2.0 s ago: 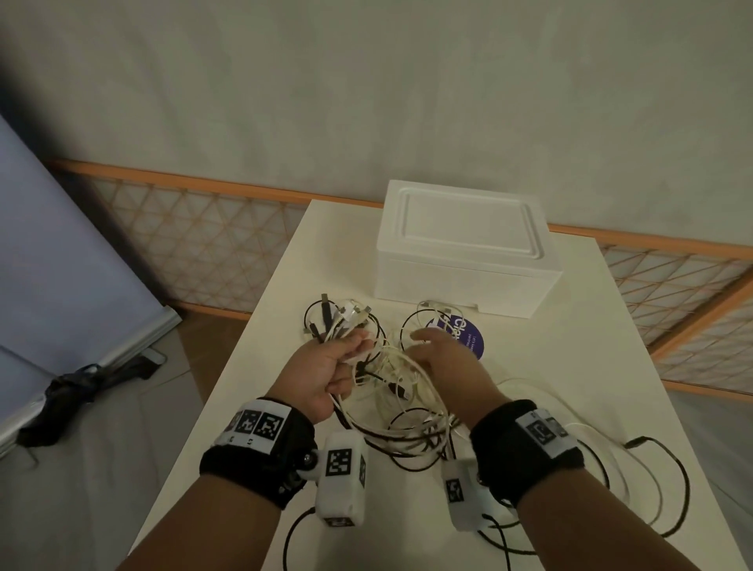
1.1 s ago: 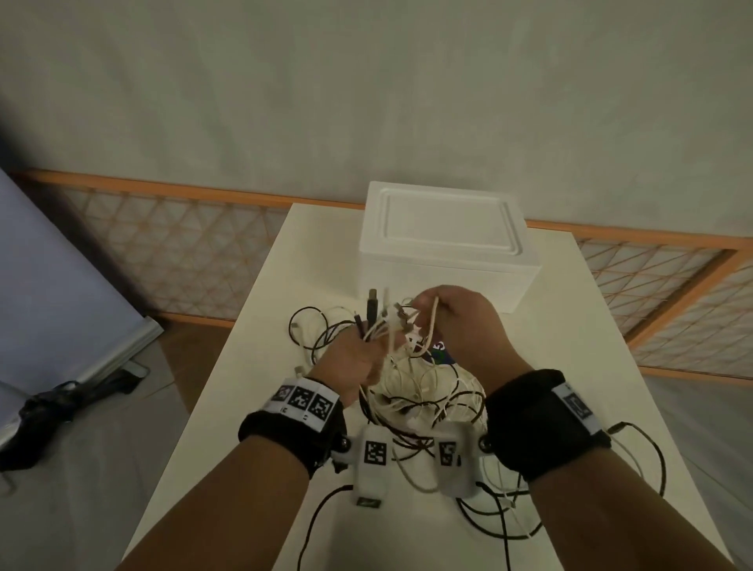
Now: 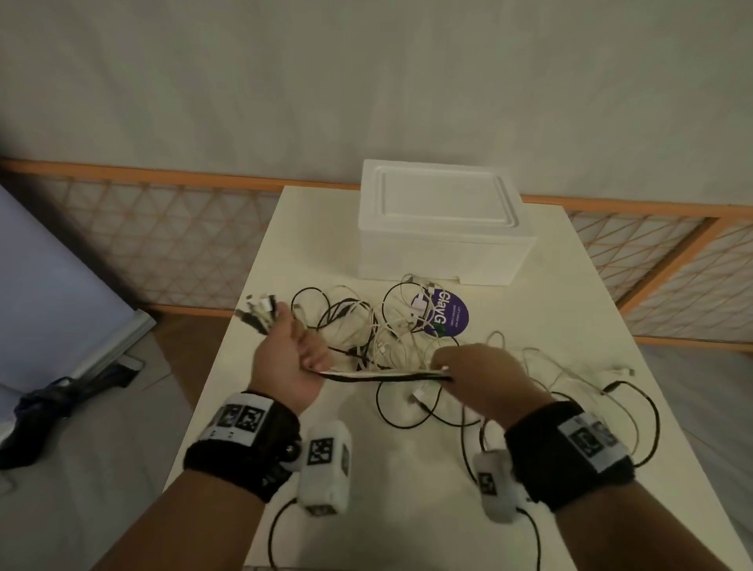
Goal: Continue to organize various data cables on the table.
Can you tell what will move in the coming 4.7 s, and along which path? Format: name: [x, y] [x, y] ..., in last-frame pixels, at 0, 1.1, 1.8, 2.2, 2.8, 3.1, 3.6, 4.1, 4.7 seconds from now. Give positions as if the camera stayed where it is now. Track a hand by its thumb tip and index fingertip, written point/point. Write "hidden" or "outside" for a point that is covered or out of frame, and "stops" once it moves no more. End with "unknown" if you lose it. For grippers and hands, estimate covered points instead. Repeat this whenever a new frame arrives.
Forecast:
bundle of black and white data cables: [318, 365] [347, 400] [389, 376] [374, 364] [394, 336] [402, 335] [388, 325] [387, 315] [408, 338]
black data cable: [406, 418] [435, 394] [419, 318] [398, 344] [410, 350] [408, 351] [364, 350] [352, 341] [442, 282]
left hand: [283, 300]/[294, 339] [359, 374]/[348, 391] [393, 347]/[408, 350] [363, 327]/[381, 333] [406, 336]/[409, 339] [440, 337]/[437, 339] [419, 300]/[429, 308] [411, 286]/[411, 294] [438, 333]/[439, 332]
right hand: [438, 370]/[433, 367] [446, 394]/[446, 397] [427, 320]/[422, 325] [407, 345]/[405, 347] [412, 328]/[410, 332] [416, 310]/[414, 309] [427, 334]/[408, 314] [409, 367]/[397, 358] [446, 273]/[441, 277]

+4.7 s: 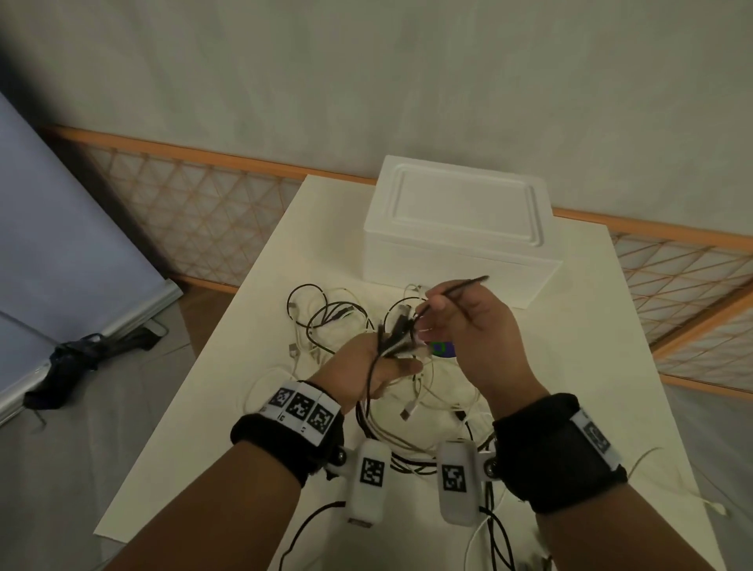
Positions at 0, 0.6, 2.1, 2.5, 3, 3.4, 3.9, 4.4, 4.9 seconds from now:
bundle of black and white data cables: [386, 359] [377, 343] [338, 374] [330, 399] [314, 465] [315, 442] [358, 393] [380, 367] [363, 352]
black data cable: [429, 304] [428, 295] [431, 373] hidden hidden hidden hidden hidden hidden
white data cable: hidden hidden hidden hidden [446, 415] [419, 403] [409, 340] [461, 271] [403, 322]
left hand: [421, 358]/[420, 357] [414, 331]/[412, 324] [341, 321]/[347, 358] [304, 326]/[318, 363] [295, 394]/[297, 426] [322, 392]/[326, 424] [381, 367]/[386, 357] [405, 355]/[407, 352] [390, 335]/[391, 334]
right hand: [433, 296]/[426, 299] [423, 326]/[416, 330] [493, 379]/[506, 374] [435, 444]/[450, 452] [470, 477]/[501, 463] [407, 413]/[391, 409] [412, 339]/[407, 345] [484, 278]/[471, 278] [401, 325]/[399, 332]

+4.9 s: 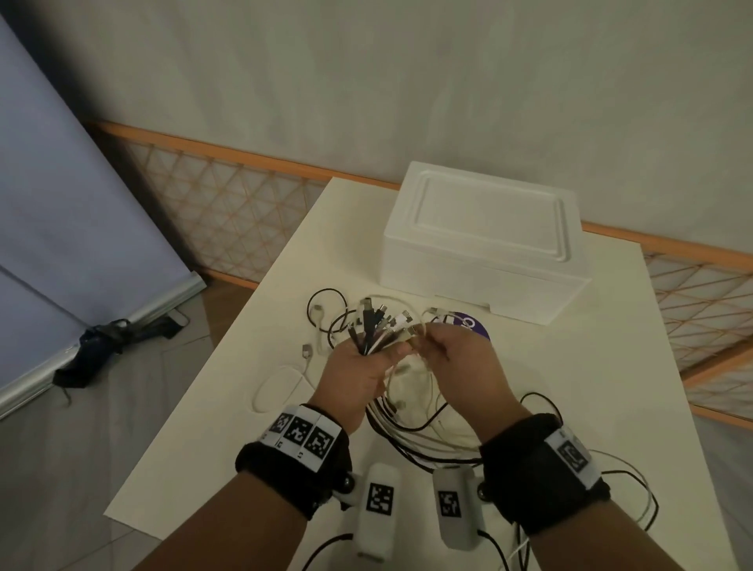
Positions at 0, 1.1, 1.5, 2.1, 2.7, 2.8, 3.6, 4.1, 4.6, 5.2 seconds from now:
bundle of black and white data cables: [374, 359] [347, 362] [379, 357] [377, 357] [341, 354] [342, 356] [328, 387] [371, 355] [364, 327] [379, 339]
white data cable: [418, 332] [478, 265] [435, 284] [426, 338] [524, 311] [494, 355] [466, 332] [424, 274] [438, 278] [469, 293]
left hand: [403, 344]/[404, 343] [369, 332]/[366, 338] [406, 334]/[409, 338] [402, 328]/[405, 339] [352, 315]/[357, 328] [352, 316]/[355, 330] [339, 344]/[346, 371] [401, 349]/[392, 340] [395, 308]/[389, 302] [414, 337]/[415, 324]
right hand: [416, 334]/[412, 342] [492, 300]/[481, 310] [444, 322]/[437, 335] [437, 343]/[419, 345] [507, 326]/[504, 347] [478, 359]/[491, 359] [483, 318]/[471, 324] [461, 274]/[444, 275] [469, 321]/[470, 281] [424, 311]/[414, 326]

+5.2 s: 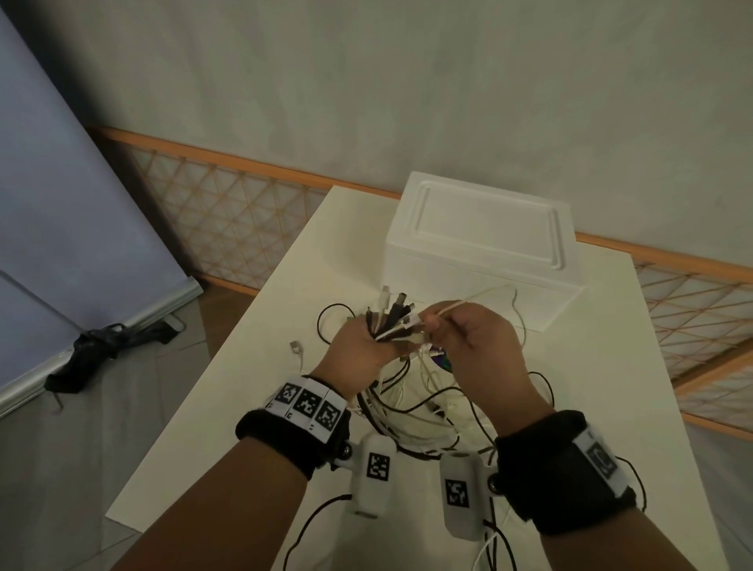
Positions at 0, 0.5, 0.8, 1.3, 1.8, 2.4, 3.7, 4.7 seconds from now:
bundle of black and white data cables: [384, 341] [347, 354] [374, 355] [378, 389] [376, 409] [341, 371] [349, 361] [320, 403]
white data cable: [471, 298] [495, 276] [457, 321] [472, 315] [477, 319] [540, 277] [462, 377] hidden
left hand: [417, 340]/[418, 327] [358, 308]/[380, 334] [390, 312]/[416, 324] [392, 357]/[407, 370] [400, 416]/[396, 416] [366, 355]/[367, 352] [362, 324]/[366, 338] [343, 370]/[320, 391]
right hand: [428, 314]/[419, 328] [485, 272]/[472, 277] [450, 290]/[449, 334] [492, 333]/[470, 313] [505, 350]/[525, 300] [589, 287]/[575, 284] [461, 377]/[468, 398] [444, 405]/[470, 370]

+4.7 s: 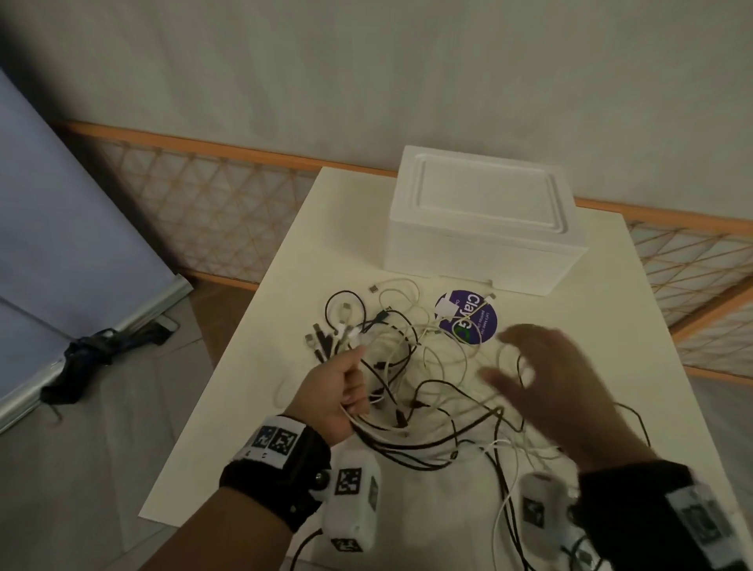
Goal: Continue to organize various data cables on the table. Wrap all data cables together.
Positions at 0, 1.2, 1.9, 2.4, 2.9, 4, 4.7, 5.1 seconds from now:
bundle of black and white data cables: [346, 383] [289, 424] [321, 367] [320, 366] [330, 359] [338, 363] [337, 362] [298, 375]
thin white data cable: hidden [324, 372] [485, 319] [397, 359] [413, 310] [350, 368] [349, 389] [352, 353]
left hand: [364, 349]/[346, 371] [301, 391]/[318, 401] [333, 341]/[338, 356] [342, 335]/[336, 359] [349, 329]/[343, 339] [358, 338]/[352, 350] [352, 323]/[377, 327] [292, 337]/[307, 347]
right hand: [476, 371]/[493, 336] [354, 378]/[354, 380] [588, 283]/[605, 292] [436, 325]/[410, 322] [440, 316]/[433, 291] [383, 315]/[382, 316] [363, 349]/[366, 347] [399, 364]/[408, 338]

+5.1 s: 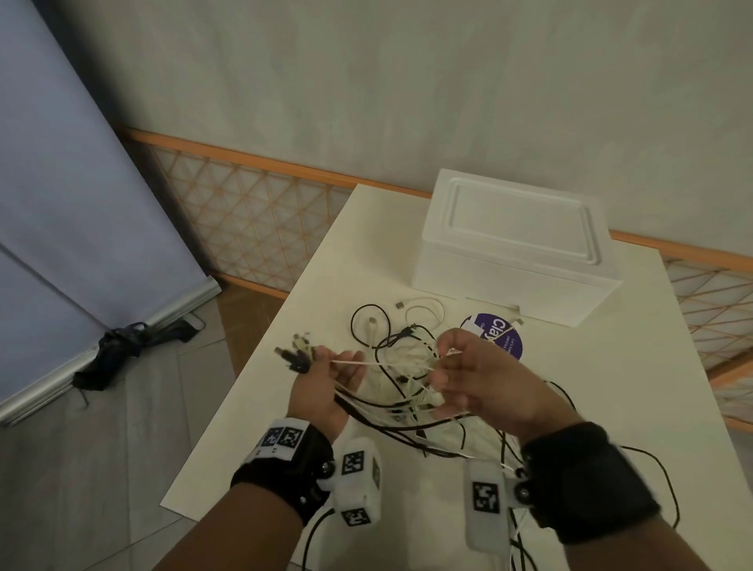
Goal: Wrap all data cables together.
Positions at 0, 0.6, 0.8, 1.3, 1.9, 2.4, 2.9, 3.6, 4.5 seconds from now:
bundle of black and white data cables: [324, 383] [349, 393] [375, 399] [342, 432] [350, 417] [386, 403] [383, 390] [371, 386] [387, 361]
left hand: [321, 345]/[335, 356] [364, 352]/[354, 376] [383, 349]/[379, 392] [347, 390]/[346, 418] [365, 389]/[372, 400] [409, 384]/[404, 391] [404, 361]/[411, 374] [390, 357]/[395, 373] [408, 331]/[411, 349]
right hand: [427, 381]/[438, 356] [439, 436]/[443, 371] [410, 453]/[407, 413] [413, 458]/[434, 456] [413, 408]/[420, 398] [415, 437]/[413, 431] [488, 342]/[473, 342] [491, 348]/[496, 345] [427, 341]/[408, 358]

